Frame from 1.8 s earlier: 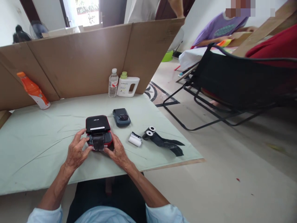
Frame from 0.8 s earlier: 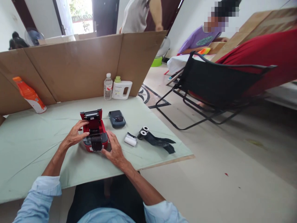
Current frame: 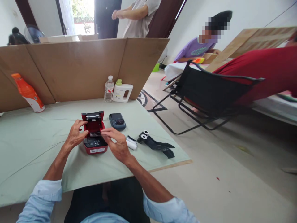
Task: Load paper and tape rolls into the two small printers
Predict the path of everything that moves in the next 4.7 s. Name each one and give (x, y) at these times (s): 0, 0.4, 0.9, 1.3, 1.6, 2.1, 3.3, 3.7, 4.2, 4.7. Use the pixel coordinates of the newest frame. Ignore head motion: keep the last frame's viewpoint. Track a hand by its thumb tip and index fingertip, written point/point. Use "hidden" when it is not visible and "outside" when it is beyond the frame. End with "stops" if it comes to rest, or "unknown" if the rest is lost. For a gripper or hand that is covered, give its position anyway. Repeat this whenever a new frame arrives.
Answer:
white paper roll with black strip: (95, 134) (100, 127) (154, 123) (168, 120) (184, 119) (206, 171) hidden outside outside outside
left hand: (88, 131)/(90, 123) (93, 130)/(93, 130) (114, 120)/(117, 122) (149, 115)/(151, 118) (156, 115)/(156, 117) (150, 150)/(153, 146) outside/(124, 187) outside/(129, 187) outside/(125, 184) outside/(131, 195)
right hand: (104, 135)/(99, 136) (101, 123)/(97, 128) (153, 125)/(151, 123) (186, 131)/(184, 132) (198, 125)/(192, 123) (155, 152)/(139, 147) (129, 217)/(116, 203) (128, 214)/(118, 209) (127, 211)/(116, 210) (128, 222)/(118, 215)

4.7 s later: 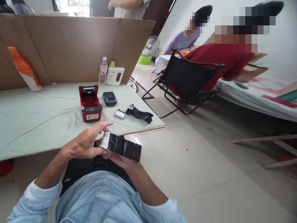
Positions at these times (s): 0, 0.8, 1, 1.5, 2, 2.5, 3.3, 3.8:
left hand: (104, 151)/(115, 127) (105, 150)/(103, 129) (107, 153)/(105, 132) (112, 149)/(105, 132) (109, 149)/(106, 129) (106, 144)/(103, 123) (108, 138)/(103, 123) (112, 144)/(108, 125)
right hand: (112, 143)/(106, 145) (110, 183)/(107, 186) (103, 163)/(104, 139) (105, 147)/(101, 139) (103, 145)/(100, 140) (103, 142)/(99, 135) (103, 140)/(100, 133) (103, 140)/(100, 132)

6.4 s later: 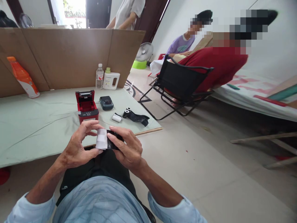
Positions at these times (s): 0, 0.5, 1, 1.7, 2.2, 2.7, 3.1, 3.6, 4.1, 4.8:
white paper roll with black strip: (102, 139) (102, 144) (102, 148) (100, 148) (101, 138) (104, 139) (103, 142) (103, 144) (105, 143) (105, 142)
left hand: (101, 149)/(99, 124) (102, 153)/(100, 125) (104, 152)/(102, 131) (102, 152)/(105, 132) (103, 141)/(99, 121) (106, 145)/(102, 123) (106, 149)/(103, 127) (106, 149)/(104, 139) (107, 149)/(106, 129) (107, 147)/(107, 127)
right hand: (113, 143)/(105, 136) (113, 142)/(104, 141) (110, 142)/(106, 144) (99, 149)/(99, 146) (102, 139)/(98, 135) (105, 141)/(101, 135) (111, 139)/(104, 139) (108, 141)/(105, 141) (105, 143)/(102, 140) (105, 141)/(102, 138)

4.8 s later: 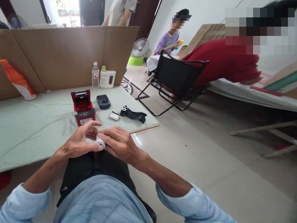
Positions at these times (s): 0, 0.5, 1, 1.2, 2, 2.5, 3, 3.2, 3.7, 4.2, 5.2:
white paper roll with black strip: (100, 142) (102, 142) (102, 147) (101, 146) (100, 149) (98, 150) (95, 154) stops
left hand: (103, 147)/(103, 127) (105, 147)/(101, 127) (105, 153)/(103, 131) (105, 152)/(101, 131) (102, 154)/(103, 133) (101, 156)/(103, 134) (97, 159)/(103, 138) (96, 158)/(100, 136) (97, 157)/(96, 136) (98, 157)/(97, 137) (96, 160)/(97, 136)
right hand: (101, 141)/(97, 138) (103, 142)/(99, 138) (102, 145)/(100, 144) (102, 145)/(100, 143) (99, 147)/(98, 146) (98, 148)/(96, 146) (95, 152)/(93, 148) (94, 151)/(93, 149) (95, 150)/(93, 148) (96, 150)/(94, 148) (94, 152)/(91, 149)

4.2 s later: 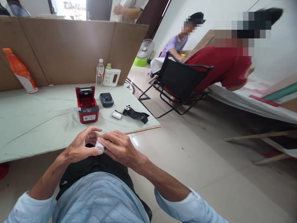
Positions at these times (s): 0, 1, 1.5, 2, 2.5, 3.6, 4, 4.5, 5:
white paper roll with black strip: (100, 147) (98, 148) (100, 147) (103, 145) (103, 146) (96, 148) (95, 149) (97, 149) (107, 140)
left hand: (103, 152)/(102, 132) (101, 155)/(102, 132) (104, 153)/(100, 133) (107, 152)/(101, 133) (106, 152)/(105, 134) (99, 154)/(95, 134) (99, 155)/(94, 136) (98, 155)/(98, 135) (111, 145)/(103, 129)
right hand: (100, 146)/(98, 143) (99, 147)/(96, 144) (101, 146)/(98, 144) (104, 144)/(102, 141) (104, 145)/(102, 143) (98, 146)/(94, 144) (98, 146)/(93, 145) (99, 146)/(95, 146) (108, 140)/(104, 136)

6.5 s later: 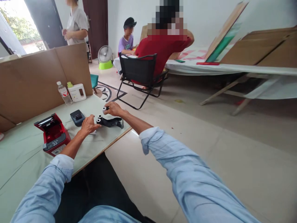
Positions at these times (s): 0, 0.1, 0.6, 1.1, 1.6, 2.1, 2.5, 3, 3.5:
white paper roll with black strip: (105, 110) (103, 113) (100, 119) (98, 119) (98, 120) (97, 123) (89, 128) stops
black-wrapped roll with loose tail: (99, 121) (99, 121) (96, 124) (95, 124) (94, 125) (83, 135) (74, 142) (69, 152) (56, 153)
left hand: (100, 125)/(95, 118) (100, 126)/(96, 119) (98, 127)/(96, 123) (96, 128)/(95, 123) (93, 129)/(96, 124) (83, 138)/(88, 131) (74, 146)/(78, 140) (69, 154)/(76, 148) (55, 155)/(62, 148)
right hand: (105, 113)/(104, 111) (102, 116)/(101, 114) (100, 120)/(99, 120) (98, 121)/(98, 122) (99, 122)/(97, 121) (99, 119)/(96, 115) (82, 138)/(80, 137) (74, 150)/(74, 148) (74, 165)/(67, 147)

